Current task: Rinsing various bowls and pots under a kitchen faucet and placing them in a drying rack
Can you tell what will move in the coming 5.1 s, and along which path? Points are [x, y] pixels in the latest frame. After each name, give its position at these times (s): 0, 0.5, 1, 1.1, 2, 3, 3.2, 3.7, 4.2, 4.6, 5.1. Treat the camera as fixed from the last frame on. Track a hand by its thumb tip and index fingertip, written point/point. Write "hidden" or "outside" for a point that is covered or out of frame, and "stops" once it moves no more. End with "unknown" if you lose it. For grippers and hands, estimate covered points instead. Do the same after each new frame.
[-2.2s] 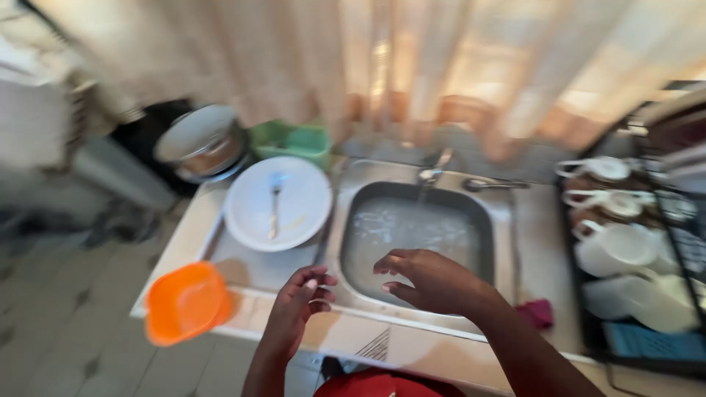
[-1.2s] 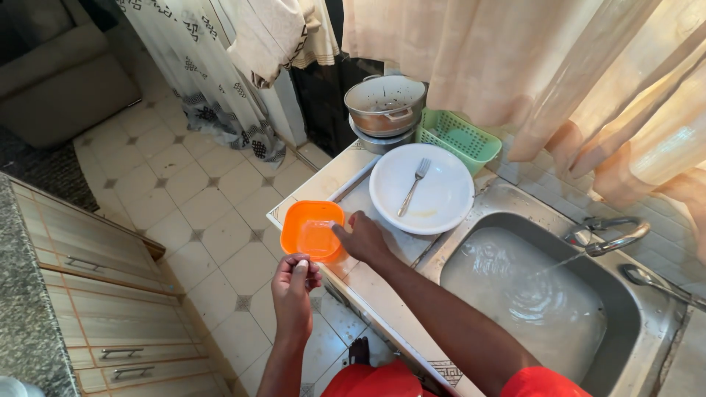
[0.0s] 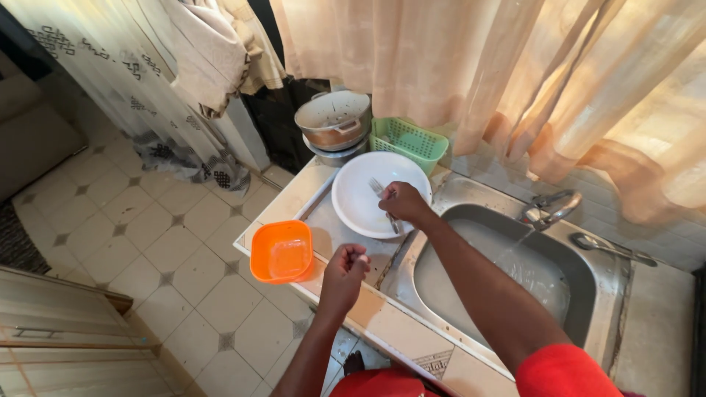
metal fork: [386, 206] [376, 267] [373, 247] stops
shallow white bowl: [381, 194] [381, 194] [382, 194] [384, 194] [504, 285] [570, 272] [567, 262] [520, 250] [490, 264] [480, 253] [469, 241]
left hand: [363, 258]/[363, 253] [351, 257]/[355, 258] [368, 258]/[371, 257] [370, 258]/[374, 257] [423, 268]/[427, 268] [446, 266]/[451, 265] [441, 267]/[445, 266] [432, 268]/[435, 268] [432, 272]/[437, 272] [429, 262]/[438, 266] [422, 259]/[430, 264]
right hand: [381, 205]/[385, 201] [391, 265]/[394, 268] [407, 221]/[406, 224] [407, 221]/[407, 222] [536, 335]/[530, 330] [585, 328]/[584, 322] [581, 315]/[580, 310] [550, 299]/[537, 288] [536, 305]/[527, 307] [526, 284]/[512, 276] [515, 253]/[498, 243]

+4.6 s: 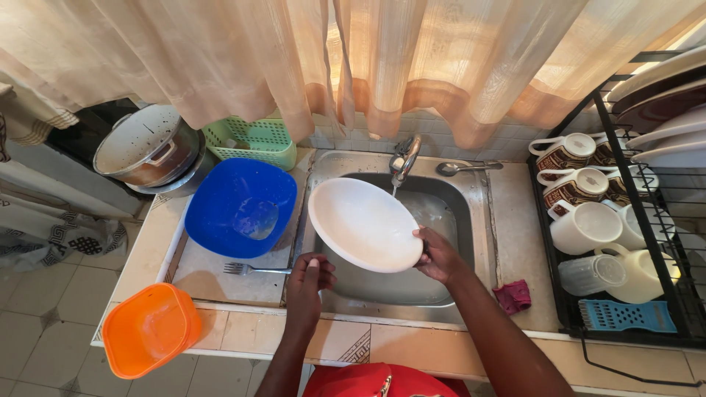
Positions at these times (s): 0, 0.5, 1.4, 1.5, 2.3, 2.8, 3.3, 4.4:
shallow white bowl: [365, 225] [351, 218] [367, 234] [365, 232] [388, 199] [396, 201] [364, 196] [379, 231]
left hand: [315, 262]/[327, 260] [307, 263]/[317, 263] [337, 264]/[318, 232] [335, 263]/[317, 229] [349, 219]/[350, 216] [367, 224]/[365, 215] [368, 235]/[344, 226] [344, 237]/[361, 246]
right hand: [414, 234]/[402, 231] [394, 211]/[379, 206] [375, 192]/[388, 184] [372, 187]/[386, 177] [417, 206]/[422, 179] [435, 179]/[432, 176] [384, 210]/[396, 212] [409, 245]/[410, 227]

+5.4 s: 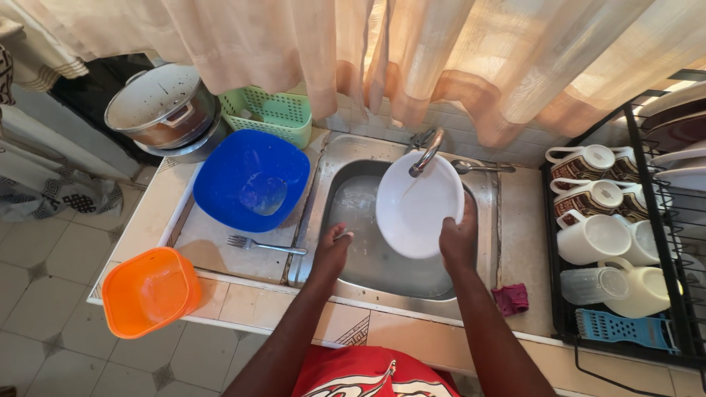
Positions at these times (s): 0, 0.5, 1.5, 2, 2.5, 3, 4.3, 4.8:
shallow white bowl: [419, 205] [413, 209] [397, 208] [404, 201] [389, 210] [393, 212] [409, 201] [387, 182]
left hand: [352, 236]/[345, 226] [396, 213]/[402, 202] [376, 208]/[379, 194] [371, 205]/[376, 192] [365, 214]/[370, 200] [365, 213]/[370, 200] [369, 180]/[363, 169] [355, 162]/[342, 148]
right hand: [447, 222]/[462, 191] [431, 248]/[414, 216] [402, 162]/[402, 173] [375, 212]/[379, 188] [404, 167]/[408, 170] [386, 188]/[393, 171] [452, 178]/[435, 185] [433, 160]/[420, 168]

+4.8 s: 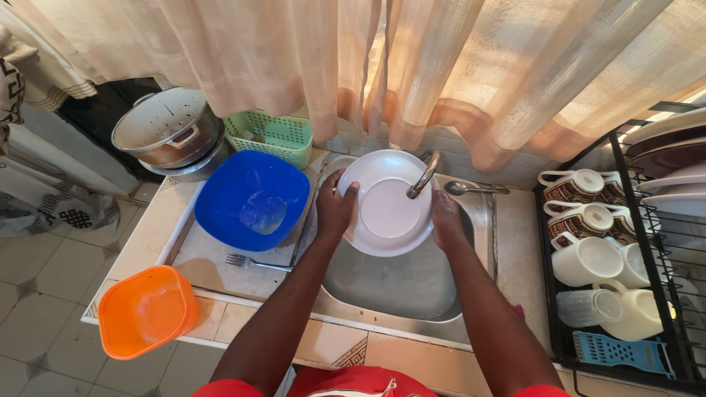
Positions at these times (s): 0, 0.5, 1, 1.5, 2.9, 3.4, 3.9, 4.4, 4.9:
shallow white bowl: [386, 203] [371, 197] [393, 207] [424, 220] [394, 257] [396, 238] [392, 225] [416, 240] [413, 243]
left hand: [355, 183]/[343, 169] [342, 174]/[326, 159] [353, 180]/[355, 172] [386, 212]/[381, 191] [389, 205]/[376, 212] [353, 215]/[357, 217] [347, 218]/[351, 212] [367, 217]/[375, 214] [366, 221]/[377, 220]
right hand: [431, 182]/[418, 190] [413, 187]/[404, 192] [437, 195]/[426, 193] [475, 218]/[464, 211] [437, 237]/[429, 244] [440, 211]/[436, 212] [413, 223]/[428, 208] [375, 225]/[379, 204] [371, 231]/[375, 212]

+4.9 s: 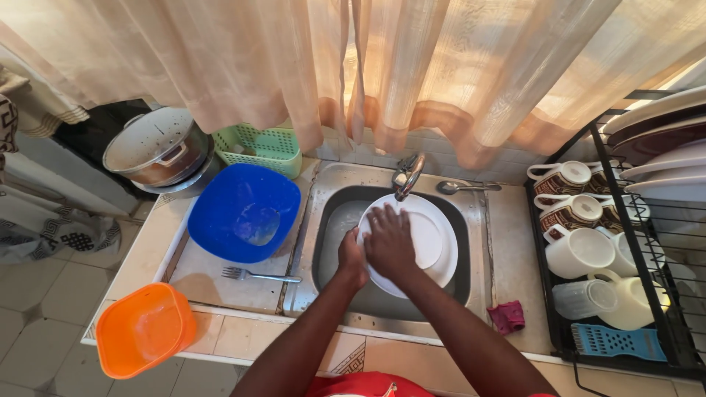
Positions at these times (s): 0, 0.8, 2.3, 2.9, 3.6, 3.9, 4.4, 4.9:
shallow white bowl: [408, 245] [377, 217] [385, 241] [385, 227] [400, 242] [394, 233] [393, 216] [417, 218]
left hand: [360, 225]/[371, 224] [326, 208]/[335, 203] [344, 217]/[339, 211] [343, 230]/[330, 217] [358, 238]/[360, 248] [341, 235]/[355, 254] [339, 221]/[345, 228] [371, 210]/[364, 209]
right hand: [365, 235]/[368, 216] [422, 220]/[426, 206] [426, 254]/[420, 240] [435, 228]/[432, 212] [444, 237]/[442, 224] [437, 227]/[438, 222] [436, 217]/[437, 212] [463, 229]/[461, 224]

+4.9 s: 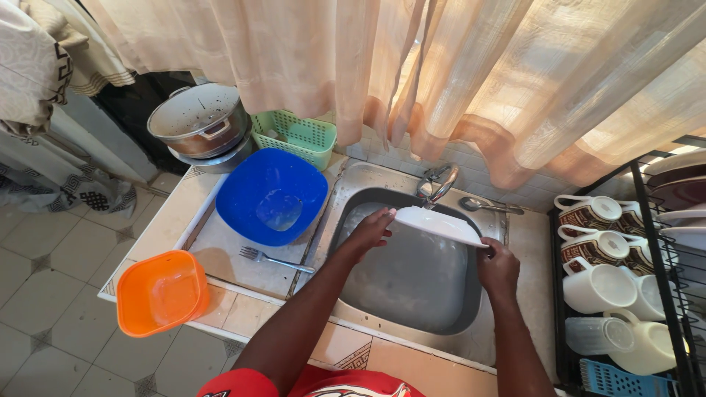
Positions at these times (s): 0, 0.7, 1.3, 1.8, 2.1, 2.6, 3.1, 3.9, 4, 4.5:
shallow white bowl: [438, 227] [451, 256] [643, 319] outside outside outside outside hidden hidden hidden
blue plastic bowl: [271, 197] [271, 197] [271, 197] [271, 197] [271, 197] [271, 197] [271, 197] [273, 198] [273, 197] [331, 215]
left hand: [394, 212]/[385, 210] [409, 248]/[396, 237] [395, 268]/[401, 271] [396, 267]/[401, 269] [392, 269]/[399, 271] [389, 271]/[395, 272] [388, 276]/[387, 272] [262, 237]/[229, 237] [263, 235]/[234, 231] [301, 254]/[284, 232]
right hand: [483, 245]/[481, 240] [501, 275]/[496, 257] outside outside outside outside outside [408, 319]/[398, 300] [408, 316]/[398, 300] [422, 295]/[413, 286]

